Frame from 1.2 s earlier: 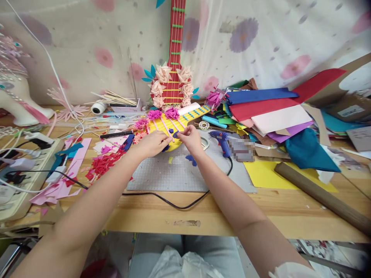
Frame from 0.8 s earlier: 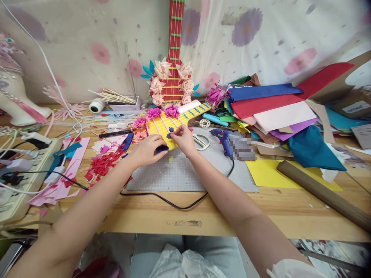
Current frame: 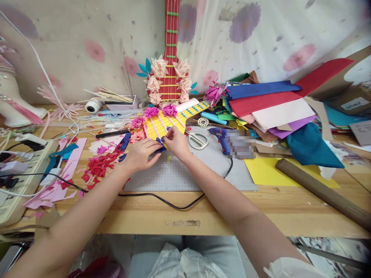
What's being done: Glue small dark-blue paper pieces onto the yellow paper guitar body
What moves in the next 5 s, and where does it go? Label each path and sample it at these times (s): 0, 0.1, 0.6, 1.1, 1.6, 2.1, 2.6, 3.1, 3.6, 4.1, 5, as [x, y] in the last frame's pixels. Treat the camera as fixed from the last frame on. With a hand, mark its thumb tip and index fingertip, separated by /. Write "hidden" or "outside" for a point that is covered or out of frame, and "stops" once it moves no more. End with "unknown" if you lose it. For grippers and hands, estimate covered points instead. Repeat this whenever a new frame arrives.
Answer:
blue hot glue gun: [221, 136] [221, 136] [221, 136] [221, 136] [221, 136] [221, 136] [221, 136] [221, 136] [221, 133] [212, 148] [207, 151]
left hand: [159, 154]/[164, 147] [159, 154]/[164, 148] [158, 153]/[164, 148] [159, 151]/[164, 147] [159, 152]/[164, 147] [184, 155]/[188, 151] [186, 155]/[185, 154] [188, 153]/[187, 154] [184, 152]/[182, 153] stops
right hand: [166, 138]/[168, 136] [165, 139]/[168, 136] [167, 142]/[167, 136] [169, 145]/[165, 136] [171, 147]/[165, 137] [197, 153]/[195, 150] [192, 156]/[192, 151] [191, 153]/[193, 148] [214, 140]/[221, 139] [207, 155]/[211, 158] [202, 156]/[209, 161]

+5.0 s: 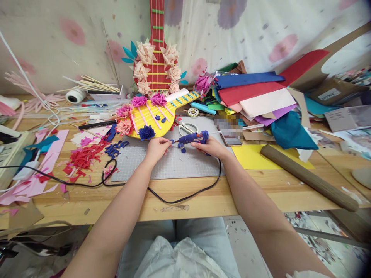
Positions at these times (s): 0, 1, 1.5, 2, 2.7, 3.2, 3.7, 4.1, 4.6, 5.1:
blue hot glue gun: [195, 138] [198, 138] [210, 125] stops
small dark-blue paper piece: [173, 141] [173, 142] [172, 141] [175, 147] [176, 145] [175, 149] [169, 136] [166, 133] [160, 135] [155, 135]
left hand: [173, 142]/[172, 143] [173, 141]/[172, 144] [172, 142]/[171, 143] [175, 149]/[176, 148] [173, 146]/[174, 139] [171, 146]/[172, 137] [152, 137]/[153, 116] [158, 136]/[156, 114] [150, 130]/[147, 111] [149, 129]/[145, 112]
right hand: [190, 144]/[198, 149] [194, 144]/[201, 148] [204, 128]/[208, 131] [192, 143]/[196, 137] [177, 147]/[182, 140] [177, 148]/[179, 139] [172, 135]/[178, 129] [168, 132]/[174, 127] [162, 135]/[167, 130] [157, 136]/[163, 132]

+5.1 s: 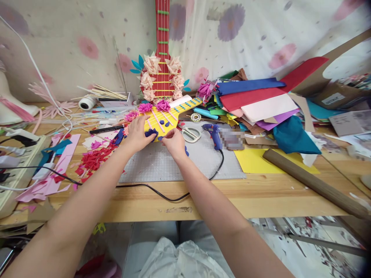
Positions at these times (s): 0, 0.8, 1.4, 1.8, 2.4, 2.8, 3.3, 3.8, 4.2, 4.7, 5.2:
small dark-blue paper piece: hidden hidden hidden hidden hidden [184, 149] [184, 148] [185, 148] [182, 147] [183, 146] [176, 145]
left hand: [154, 133]/[151, 117] [154, 135]/[151, 120] [154, 135]/[151, 121] [154, 135]/[150, 121] [153, 133]/[149, 121] [180, 147]/[185, 140] [179, 155]/[185, 142] [185, 154]/[186, 141] [182, 152]/[181, 143] [185, 145]/[178, 142] [178, 147]/[175, 143]
right hand: [162, 140]/[167, 136] [160, 140]/[164, 136] [160, 139]/[166, 132] [159, 138]/[166, 132] [162, 140]/[168, 133] [193, 148]/[191, 145] [189, 155]/[187, 148] [189, 154]/[185, 142] [187, 151]/[188, 139] [188, 151]/[181, 140] [208, 137]/[211, 144]

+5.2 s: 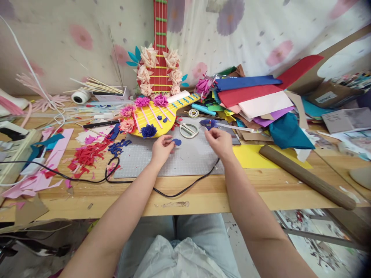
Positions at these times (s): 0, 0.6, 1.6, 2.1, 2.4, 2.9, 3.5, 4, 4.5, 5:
blue hot glue gun: [210, 124] [211, 124] [194, 138] [195, 137] [195, 137] [207, 125] stops
small dark-blue paper piece: [173, 141] [173, 139] [171, 140] [172, 140] [173, 141] [174, 140] [171, 135] [169, 133] [173, 133] [155, 140]
left hand: [176, 142]/[173, 138] [174, 141]/[173, 140] [171, 140]/[172, 141] [172, 139]/[172, 141] [172, 140]/[173, 142] [175, 140]/[174, 142] [171, 136]/[171, 137] [169, 134]/[169, 138] [158, 134]/[154, 126] [149, 135]/[146, 110]
right hand: [205, 132]/[209, 140] [206, 128]/[209, 130] [189, 143]/[194, 147] [190, 142]/[193, 145] [189, 142]/[193, 145] [200, 129]/[200, 136] [206, 133]/[216, 132] [168, 134]/[171, 136] [173, 133]/[179, 132] [155, 142]/[162, 135]

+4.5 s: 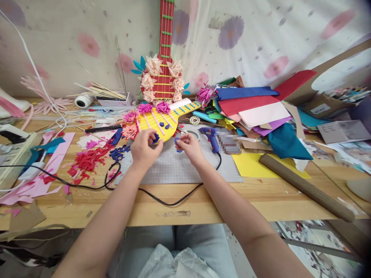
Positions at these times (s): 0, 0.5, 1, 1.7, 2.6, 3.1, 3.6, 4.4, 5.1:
small dark-blue paper piece: [176, 140] [158, 147] [152, 145] [155, 142] hidden hidden hidden hidden hidden
left hand: [161, 141]/[157, 133] [151, 141]/[150, 117] [151, 140]/[148, 116] [146, 144]/[146, 122] [145, 141]/[149, 122] [171, 146]/[175, 135] [172, 159]/[179, 143] [174, 154]/[176, 141] [178, 150]/[178, 148]
right hand: [176, 140]/[181, 139] [157, 148]/[164, 141] [151, 146]/[161, 140] [156, 147]/[163, 140] [162, 141]/[170, 136] [188, 146]/[187, 146] [182, 149]/[183, 148] [184, 144]/[184, 145] [179, 148]/[180, 150]

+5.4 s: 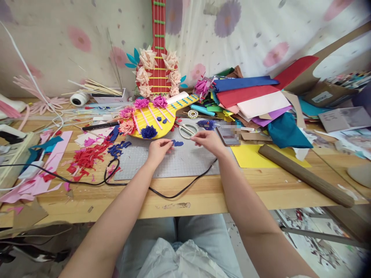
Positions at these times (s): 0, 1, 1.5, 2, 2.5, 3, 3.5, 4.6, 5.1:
blue hot glue gun: [209, 125] [196, 135] [194, 137] [194, 137] [195, 136] [212, 124] [196, 136] stops
right hand: [189, 138]/[193, 141] [191, 140]/[197, 146] [190, 143]/[198, 148] [190, 142]/[197, 148] [191, 141]/[198, 147] [205, 127]/[209, 131] [192, 142]/[196, 144] [190, 143]/[196, 146] [189, 144]/[195, 147]

